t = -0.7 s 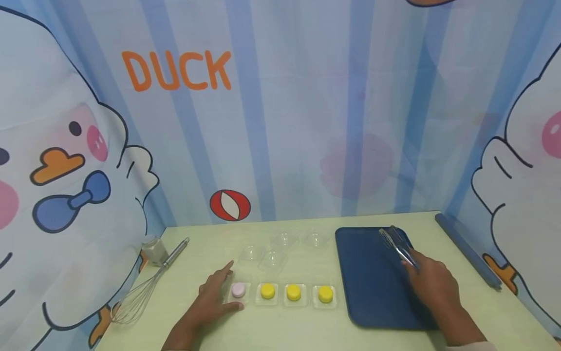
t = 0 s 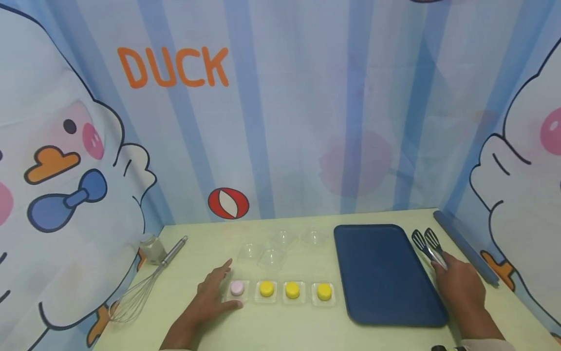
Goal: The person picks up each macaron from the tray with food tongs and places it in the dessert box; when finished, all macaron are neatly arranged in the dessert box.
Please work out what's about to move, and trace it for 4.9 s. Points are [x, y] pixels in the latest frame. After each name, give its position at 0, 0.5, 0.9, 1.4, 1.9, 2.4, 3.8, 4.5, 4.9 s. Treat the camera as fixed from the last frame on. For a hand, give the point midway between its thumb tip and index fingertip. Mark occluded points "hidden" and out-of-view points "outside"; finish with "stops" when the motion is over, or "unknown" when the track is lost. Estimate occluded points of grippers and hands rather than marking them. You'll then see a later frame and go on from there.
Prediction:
metal food tongs: [445, 267] [446, 272] [446, 271] [452, 278] stops
left hand: [240, 273] [240, 274] [236, 274] [256, 257] [284, 239] [300, 234] [305, 239] [302, 230] [302, 234]
right hand: [427, 253] [428, 259] [427, 254] [387, 236] [347, 227] [324, 227] [321, 233] stops

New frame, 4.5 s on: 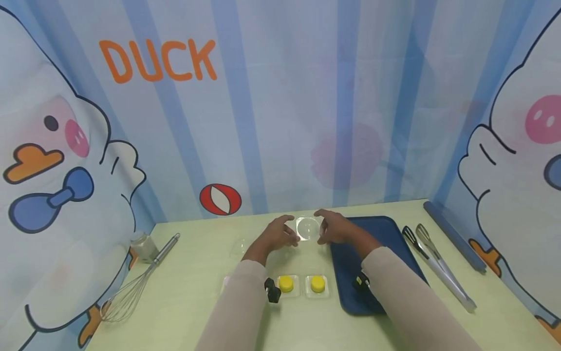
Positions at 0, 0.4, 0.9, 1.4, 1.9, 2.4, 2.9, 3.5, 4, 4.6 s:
clear plastic dome lid: [308, 228] [309, 232] [310, 238] [312, 244] [312, 254] [316, 268] [318, 279] stops
left hand: [295, 225] [295, 228] [300, 231] [304, 236] [305, 246] [308, 260] [310, 271] [310, 273] stops
right hand: [313, 224] [312, 227] [311, 229] [314, 232] [314, 245] [316, 260] [316, 270] [316, 273] stops

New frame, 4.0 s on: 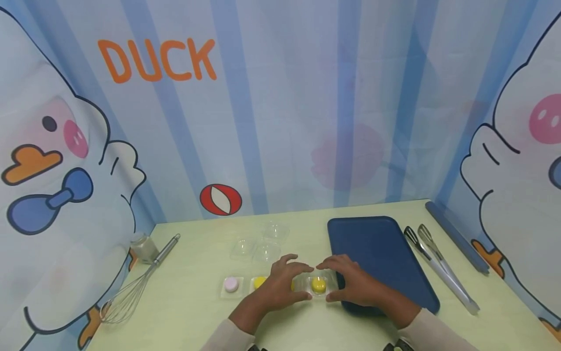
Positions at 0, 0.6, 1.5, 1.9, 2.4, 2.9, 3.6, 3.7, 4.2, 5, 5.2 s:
clear plastic dome lid: [266, 253] [266, 253] [266, 253] [266, 253] [266, 253] [266, 253] [266, 253] [266, 253] [269, 253] [276, 250] [279, 251]
left hand: [309, 275] [308, 276] [294, 259] [273, 248] [261, 244] [260, 245] [261, 245] [261, 245] [266, 244] [272, 241] [272, 240]
right hand: [316, 274] [316, 276] [313, 266] [304, 255] [292, 246] [281, 245] [277, 248] [276, 248] [279, 246] [285, 240] [287, 242]

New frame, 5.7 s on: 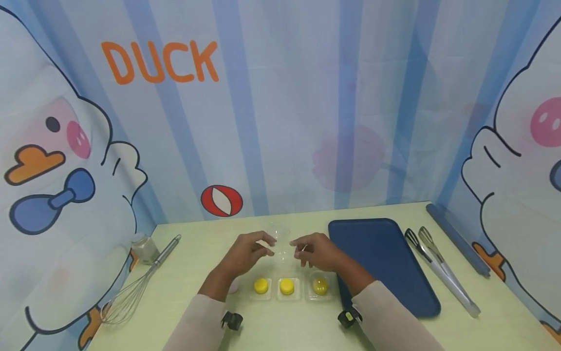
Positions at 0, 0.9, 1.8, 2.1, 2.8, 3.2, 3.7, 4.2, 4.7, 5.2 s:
clear plastic dome lid: [283, 254] [286, 260] [287, 273] [287, 281] stops
left hand: [274, 243] [277, 257] [280, 267] [281, 270] [280, 272] [281, 274] [281, 276] [281, 277] [280, 274] [265, 255]
right hand: [291, 244] [292, 251] [290, 265] [291, 269] [292, 272] [293, 274] [294, 275] [294, 277] [294, 275] [293, 261]

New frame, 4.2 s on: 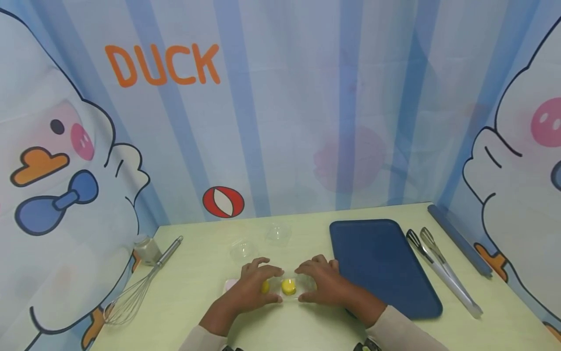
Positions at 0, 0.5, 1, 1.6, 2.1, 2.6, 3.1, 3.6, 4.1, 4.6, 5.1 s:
clear plastic dome lid: [278, 233] [278, 233] [278, 233] [278, 233] [278, 233] [278, 233] [278, 233] [277, 234] [278, 237] [279, 241] [277, 248]
left hand: [282, 278] [281, 275] [267, 255] [264, 240] [270, 231] [271, 232] [271, 233] [272, 230] [270, 229] [270, 232] [268, 239]
right hand: [296, 277] [296, 276] [294, 261] [289, 242] [286, 234] [284, 237] [283, 237] [284, 235] [287, 234] [289, 230] [286, 238]

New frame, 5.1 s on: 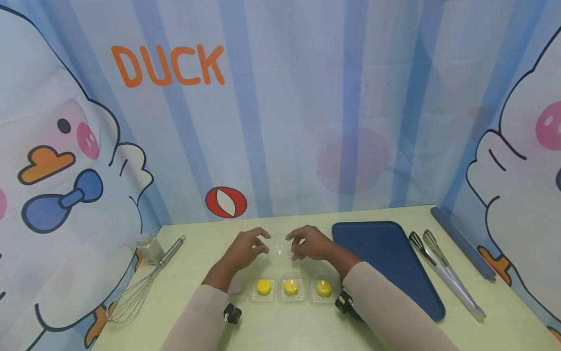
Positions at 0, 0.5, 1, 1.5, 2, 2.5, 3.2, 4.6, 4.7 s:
clear plastic dome lid: [280, 249] [275, 249] [270, 252] [266, 261] [263, 270] [263, 282] stops
left hand: [270, 239] [265, 244] [263, 246] [259, 254] [257, 263] [257, 270] [257, 276] stops
right hand: [288, 239] [284, 241] [279, 244] [273, 253] [269, 261] [269, 270] [271, 276] stops

